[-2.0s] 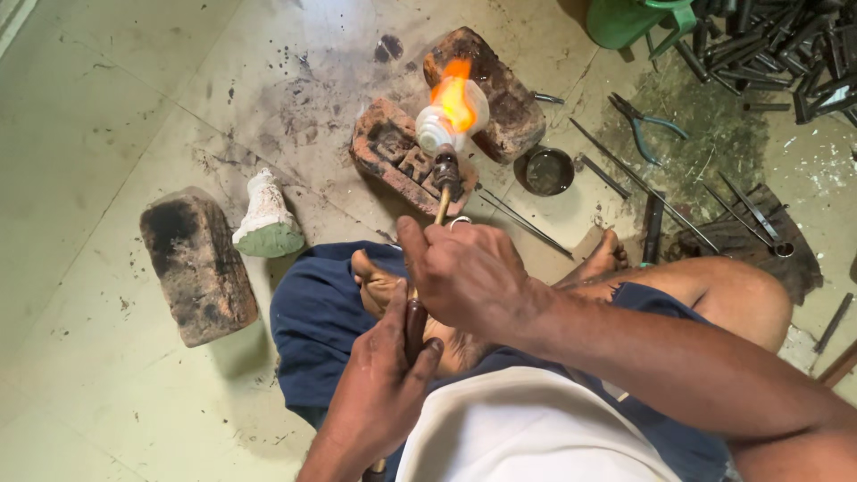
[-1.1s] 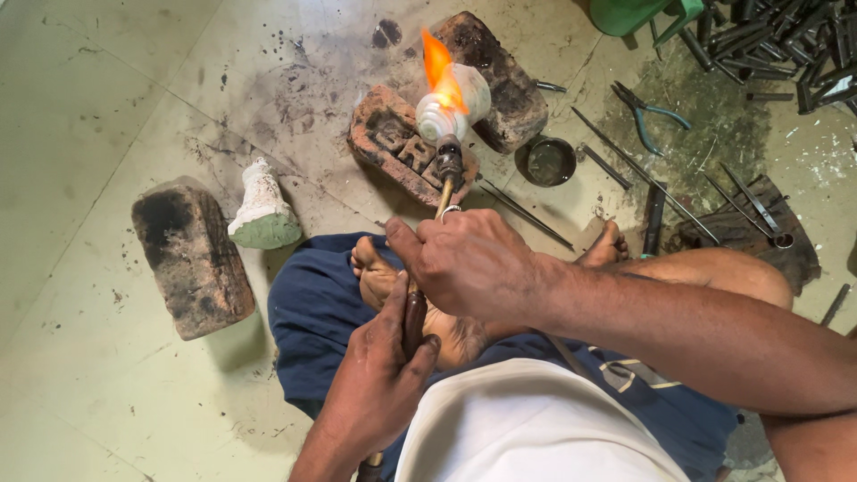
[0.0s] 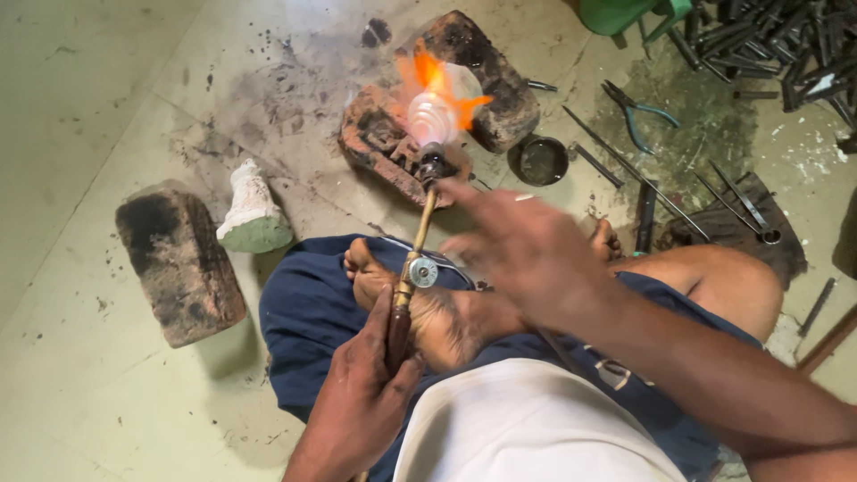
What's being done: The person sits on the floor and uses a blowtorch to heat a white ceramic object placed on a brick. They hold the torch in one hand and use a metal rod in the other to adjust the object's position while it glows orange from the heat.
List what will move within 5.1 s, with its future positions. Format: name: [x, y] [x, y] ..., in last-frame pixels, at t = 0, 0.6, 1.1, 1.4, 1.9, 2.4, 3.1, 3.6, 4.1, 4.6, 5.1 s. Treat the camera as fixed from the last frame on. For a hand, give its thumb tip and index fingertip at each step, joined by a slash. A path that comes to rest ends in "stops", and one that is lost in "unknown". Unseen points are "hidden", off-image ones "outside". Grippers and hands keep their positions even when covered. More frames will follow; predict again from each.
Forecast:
long steel tweezers: [521, 209] [514, 205] [527, 178] [507, 138] [488, 124] [491, 125] [484, 130] [503, 134] [521, 200] [414, 293] [413, 288]
left hand: [415, 360]/[385, 285] [418, 357]/[390, 279] [413, 360]/[386, 285] [411, 355]/[384, 279] [409, 355]/[378, 281] [406, 355]/[376, 280] [406, 358]/[377, 282] [415, 364]/[388, 282] [422, 360]/[395, 280] [437, 354]/[417, 299] [433, 357]/[411, 289]
right hand: [454, 259]/[451, 187] [525, 233]/[532, 208] [544, 204]/[545, 184] [531, 156]/[526, 135] [515, 142]/[509, 121] [517, 144]/[511, 129] [511, 152]/[507, 133] [527, 155]/[527, 134] [498, 227]/[504, 205] [426, 299]/[420, 241] [428, 297]/[425, 241]

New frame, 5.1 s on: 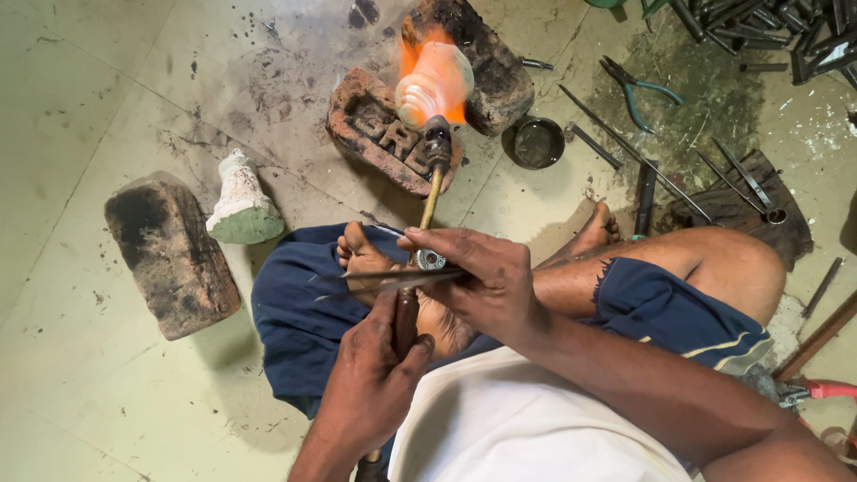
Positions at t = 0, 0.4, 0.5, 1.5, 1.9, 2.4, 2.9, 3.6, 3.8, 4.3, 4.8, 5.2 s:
brass blowtorch with brown handle: [419, 254] [418, 251] [420, 251] [418, 255] [415, 254] [417, 253] [385, 228] [363, 234] [359, 236] [365, 244] stops
long steel tweezers: [392, 280] [390, 275] [388, 281] [385, 278] [383, 278] [385, 281] [527, 217] [520, 216] stops
long thin metal rod with looped end: [645, 162] [645, 162] [645, 162] [645, 162] [645, 162] [645, 162] [645, 162] [644, 145] [645, 128] [619, 94] [600, 96] [602, 100]
left hand: [425, 348]/[402, 279] [427, 343]/[404, 278] [427, 342]/[404, 281] [426, 344]/[404, 277] [424, 344]/[403, 279] [423, 348]/[396, 280] [397, 323]/[376, 251] [382, 330]/[366, 256] [371, 330]/[358, 259] stops
right hand: [417, 287]/[411, 231] [419, 285]/[413, 224] [419, 285]/[413, 227] [411, 281]/[406, 235] [407, 280]/[402, 234] [412, 297]/[418, 225] [543, 225]/[542, 215] [633, 144]/[644, 141] [653, 126]/[655, 115] [622, 113]/[611, 105] [591, 116]/[582, 108] [589, 122]/[575, 106]

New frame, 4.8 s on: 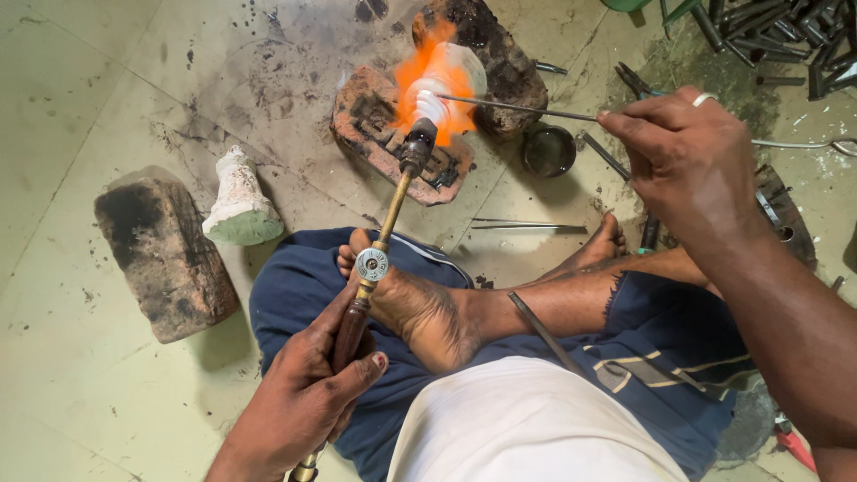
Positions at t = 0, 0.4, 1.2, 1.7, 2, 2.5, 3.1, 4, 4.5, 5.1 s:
brass blowtorch with brown handle: [374, 264] [372, 267] [377, 267] [380, 270] [399, 261] [386, 242] [395, 247] [383, 256] [383, 257] [390, 261]
long thin metal rod with looped end: [635, 123] [637, 127] [635, 136] [636, 134] [619, 150] [507, 253] [577, 210] [602, 195] [599, 192] [608, 189]
left hand: [388, 358]/[370, 272] [386, 360]/[369, 274] [389, 359]/[368, 276] [392, 361]/[373, 273] [402, 364]/[387, 271] [405, 340]/[387, 269] [410, 345]/[382, 267] [397, 354]/[371, 274] [397, 352]/[372, 273] [397, 363]/[378, 274]
right hand: [616, 135]/[607, 127] [613, 141]/[600, 124] [614, 146]/[602, 128] [615, 140]/[607, 130] [564, 231]/[536, 208] [385, 269]/[376, 225] [480, 231]/[486, 161] [584, 190]/[564, 164] [578, 190]/[558, 162] [588, 190]/[573, 163]

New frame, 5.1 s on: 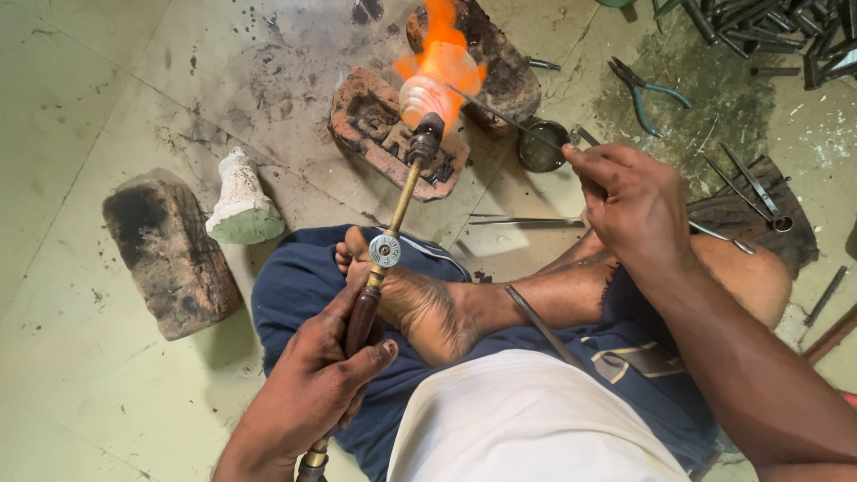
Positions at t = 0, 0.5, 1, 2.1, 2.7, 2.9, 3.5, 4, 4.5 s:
brass blowtorch with brown handle: [386, 250] [383, 251] [381, 249] [356, 228] [391, 225] [386, 223] [374, 227] [363, 232] [360, 233]
long thin metal rod with looped end: [595, 170] [591, 183] [591, 181] [361, 190] [404, 181] [403, 185] [571, 183] [617, 142] [608, 146]
left hand: [393, 349]/[375, 264] [392, 347]/[371, 265] [395, 343]/[370, 266] [371, 338]/[357, 274] [400, 331]/[383, 257] [396, 335]/[373, 245] [385, 340]/[367, 257] [376, 341]/[366, 262] [374, 341]/[364, 263]
right hand: [581, 178]/[565, 152] [576, 188]/[560, 164] [576, 187]/[558, 159] [327, 265]/[325, 204] [375, 250]/[372, 190] [367, 243]/[367, 186] [546, 178]/[549, 133] [589, 152]/[570, 128] [580, 154]/[557, 134]

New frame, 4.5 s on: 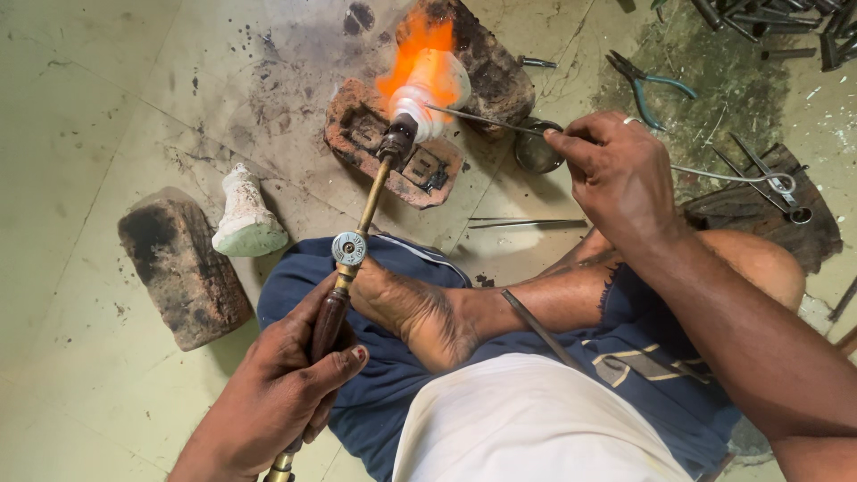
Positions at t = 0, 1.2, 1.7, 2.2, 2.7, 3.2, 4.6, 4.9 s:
brass blowtorch with brown handle: [351, 249] [321, 248] [348, 256] [357, 252] [357, 251] [362, 253] [360, 255] [341, 254]
left hand: [366, 356]/[358, 277] [344, 357]/[333, 283] [367, 362]/[354, 280] [372, 358]/[361, 276] [370, 359]/[359, 275] [372, 360]/[362, 280] [372, 361]/[363, 280] [362, 359]/[353, 278]

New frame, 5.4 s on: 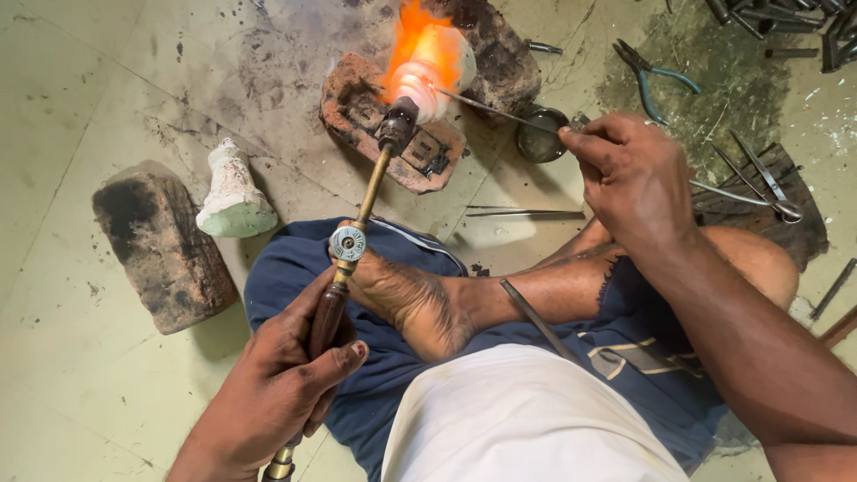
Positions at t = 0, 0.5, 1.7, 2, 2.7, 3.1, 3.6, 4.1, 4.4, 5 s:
brass blowtorch with brown handle: [349, 244] [320, 236] [347, 240] [366, 240] [364, 240] [357, 242] stops
long thin metal rod with looped end: [612, 150] [606, 145] [570, 170] [574, 171] [577, 175] [574, 173] [566, 176] stops
left hand: [365, 352]/[355, 267] [344, 345]/[332, 264] [360, 348]/[350, 266] [370, 345]/[356, 261] [371, 347]/[360, 256] [367, 347]/[360, 257] [364, 347]/[358, 260] stops
right hand: [581, 154]/[563, 132] [576, 147]/[557, 125] [557, 172]/[544, 147] [557, 170]/[546, 146] [557, 171]/[545, 145] [557, 171]/[545, 147] [549, 177]/[536, 151] stops

